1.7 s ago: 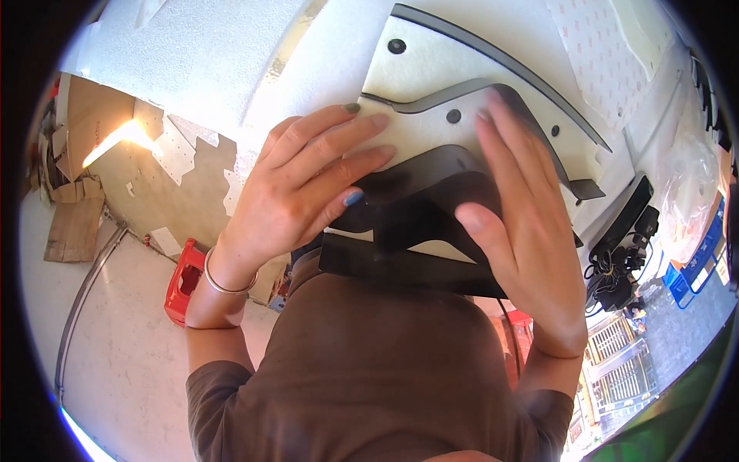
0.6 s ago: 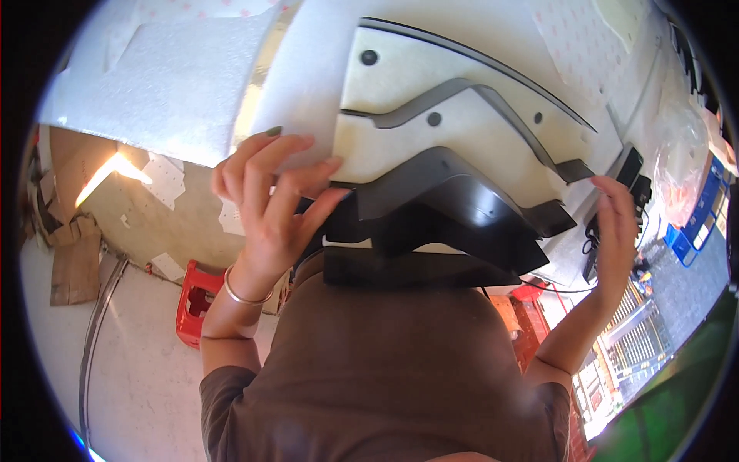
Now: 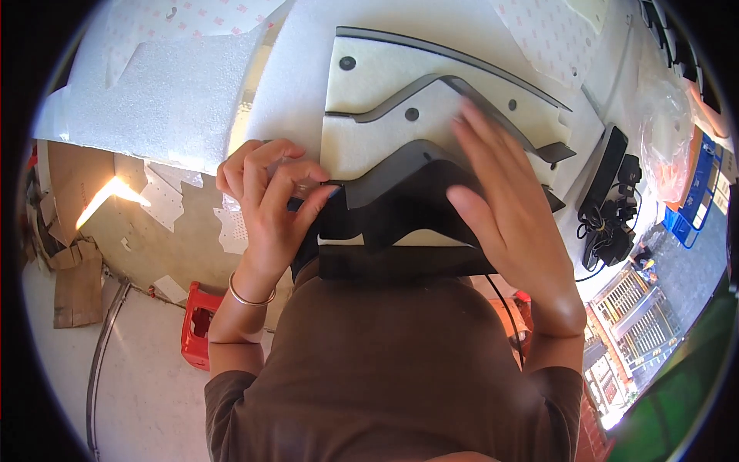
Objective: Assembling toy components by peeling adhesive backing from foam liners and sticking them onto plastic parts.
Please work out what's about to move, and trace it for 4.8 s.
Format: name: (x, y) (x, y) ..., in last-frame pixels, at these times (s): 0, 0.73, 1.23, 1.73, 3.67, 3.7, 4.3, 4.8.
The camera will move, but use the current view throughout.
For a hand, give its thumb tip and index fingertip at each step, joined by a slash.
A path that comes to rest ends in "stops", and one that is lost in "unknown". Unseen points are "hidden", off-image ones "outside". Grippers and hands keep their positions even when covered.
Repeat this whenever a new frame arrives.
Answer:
black ribbed plastic part: (427, 156) (438, 85) (388, 48) (414, 144) stops
white zigzag foam liner: hidden hidden outside outside (382, 51) (381, 55) (397, 142) (396, 180)
left hand: (330, 187)/(317, 174) (226, 220)/(218, 162) (297, 170)/(303, 141) (110, 62)/(102, 53) (523, 173)/(521, 145) (516, 179)/(515, 151) (495, 184)/(493, 164) (494, 193)/(488, 164)
right hand: (448, 192)/(470, 129) (544, 89)/(564, 118) (529, 117)/(524, 107) outside (623, 177)/(619, 162) (600, 177)/(597, 165) (545, 170)/(554, 169) (541, 171)/(552, 171)

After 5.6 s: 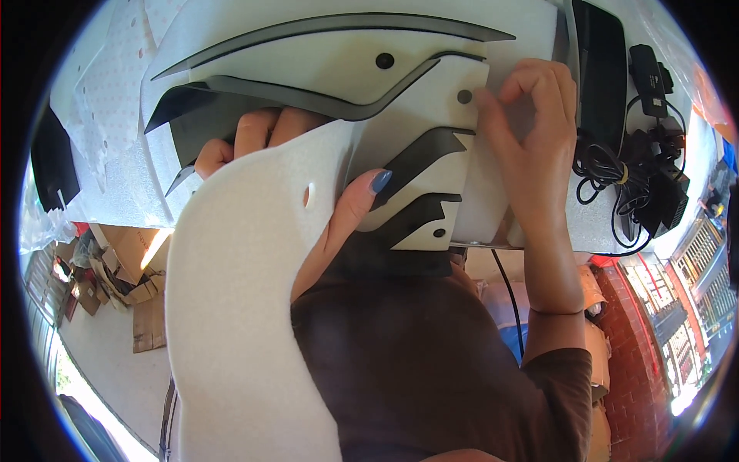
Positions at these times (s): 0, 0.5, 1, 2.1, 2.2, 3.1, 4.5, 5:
black ribbed plastic part: (381, 144) (381, 144) (381, 144) (381, 144) (381, 144) (381, 144) (276, 149) hidden
white zigzag foam liner: (312, 173) (345, 182) (159, 193) (197, 125) (196, 123) (189, 130) (229, 120) hidden
left hand: (378, 177)/(338, 133) (356, 177)/(319, 150) (134, 195)/(123, 175) (192, 143)/(169, 136) (190, 141)/(168, 135) (228, 171)/(227, 133) (138, 213)/(131, 199) (63, 161)/(52, 163)
right hand: (481, 99)/(506, 93) (462, 138)/(463, 126) (323, 179)/(276, 160) (272, 181)/(271, 123) (270, 181)/(275, 122) (225, 195)/(235, 104) (286, 167)/(262, 141) unknown

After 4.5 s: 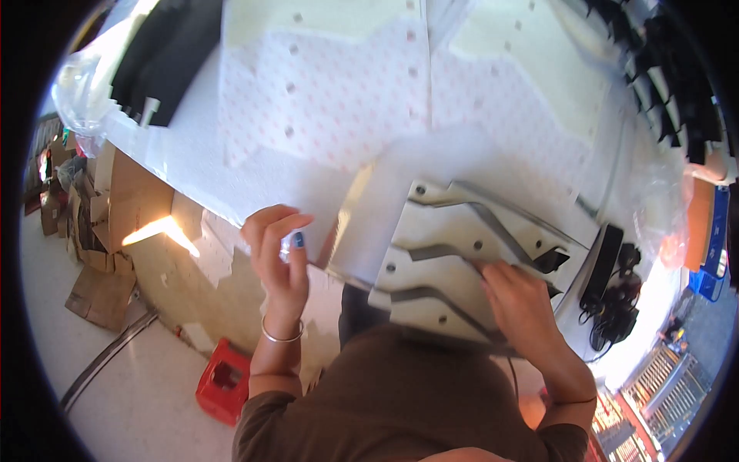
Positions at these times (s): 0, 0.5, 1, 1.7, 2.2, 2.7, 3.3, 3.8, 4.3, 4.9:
black ribbed plastic part: (462, 260) outside hidden hidden hidden hidden hidden hidden hidden hidden
black ribbed plastic part: hidden (190, 40) (314, 74) (483, 294) stops
white zigzag foam liner: (314, 17) (314, 17) (322, 15) (330, 12) (350, 5) (384, 68) (452, 244) (462, 254) (455, 271) (457, 272)
left hand: (301, 232)/(305, 215) (174, 80)/(164, 67) (281, 275)/(283, 251) (261, 103)/(250, 83) (270, 95)/(272, 66) (444, 123)/(409, 111) (477, 277)/(479, 249) (487, 290)/(485, 277) (487, 294)/(485, 282) (485, 295)/(471, 282)

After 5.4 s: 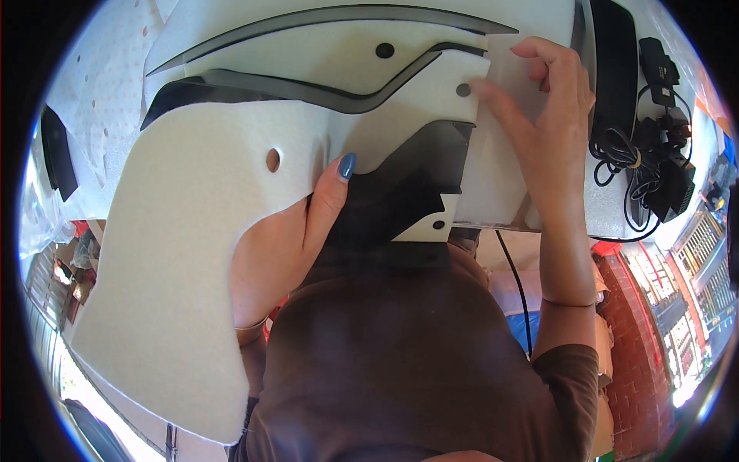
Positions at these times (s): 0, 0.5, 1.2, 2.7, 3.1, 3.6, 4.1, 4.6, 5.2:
black ribbed plastic part: (375, 162) (375, 162) (375, 162) (375, 162) (375, 162) (252, 163) (183, 212) (246, 41) (376, 139)
white zigzag foam liner: (289, 156) (278, 164) (180, 158) (218, 122) (197, 126) (189, 126) (163, 166) (262, 3) (382, 167)
left hand: (342, 174)/(324, 160) (338, 163)/(317, 146) (137, 185)/(142, 168) (191, 154)/(176, 164) (202, 179)/(202, 150) (207, 174)/(185, 166) (170, 213)/(153, 196) (145, 256)/(139, 226) (125, 64)/(118, 44)
right hand: (491, 79)/(514, 63) (500, 84)/(508, 78) (307, 182)/(255, 165) (249, 195)/(258, 150) (213, 190)/(206, 115) (212, 183)/(197, 159) (139, 118)/(127, 114) outside (497, 219)/(486, 240)

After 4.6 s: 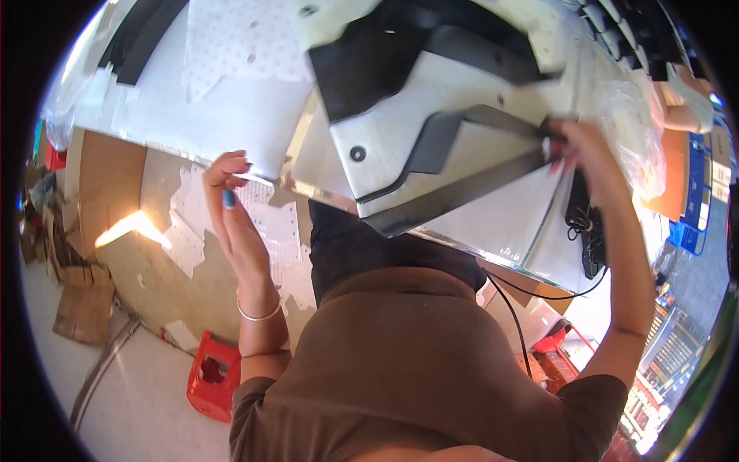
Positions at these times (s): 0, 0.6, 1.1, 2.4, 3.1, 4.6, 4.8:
black ribbed plastic part: (421, 98) (436, 202) (444, 180) stops
white zigzag foam liner: (450, 87) (439, 221) (454, 197) stops
white zigzag foam liner: hidden outside (503, 2) (644, 133) (479, 142) (459, 174) (461, 172)
left hand: (231, 192)/(238, 162) (369, 37)/(379, 20) (408, 23)/(419, 3) (576, 156)/(525, 119) (467, 170)/(464, 143) (476, 200)/(462, 180) (475, 199)/(453, 181)
right hand: (550, 125)/(540, 138) (514, 259)/(501, 279) outside (705, 158)/(708, 145) (518, 211)/(519, 198) (510, 203)/(520, 201) (512, 196)/(526, 200)

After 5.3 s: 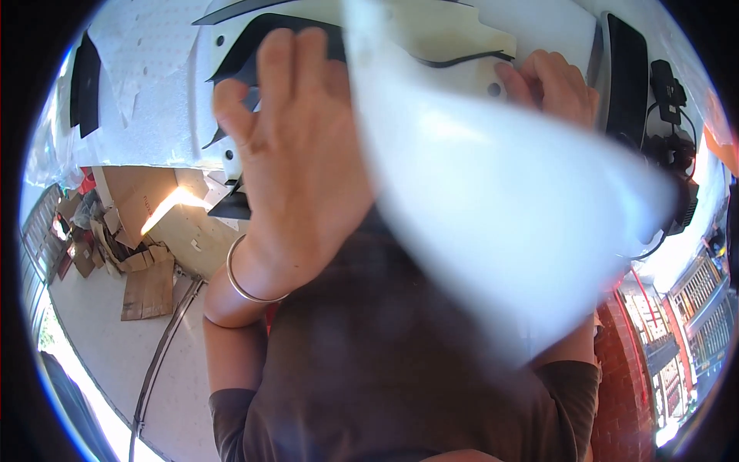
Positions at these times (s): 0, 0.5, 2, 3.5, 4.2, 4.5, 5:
black ribbed plastic part: (352, 98) (352, 98) (352, 98) (359, 125) (361, 122) (366, 123) (362, 107)
white zigzag foam liner: (435, 165) (435, 165) (435, 165) (340, 142) (306, 124) (342, 132) (330, 119)
white zigzag foam liner: (387, 92) (265, 61) (280, 58) (318, 61) (327, 62) (319, 62) (314, 50)
left hand: (388, 98)/(341, 70) (178, 130)/(165, 118) (235, 109)/(214, 98) (247, 148)/(227, 133) (236, 140)/(220, 126) (241, 146)/(234, 135) (243, 148)/(214, 120)
right hand: (498, 74)/(521, 89) (352, 83)/(328, 70) (324, 61)/(289, 58) (457, 138)/(465, 93) (305, 124)/(338, 68) (489, 155)/(509, 141) (410, 160)/(420, 123)

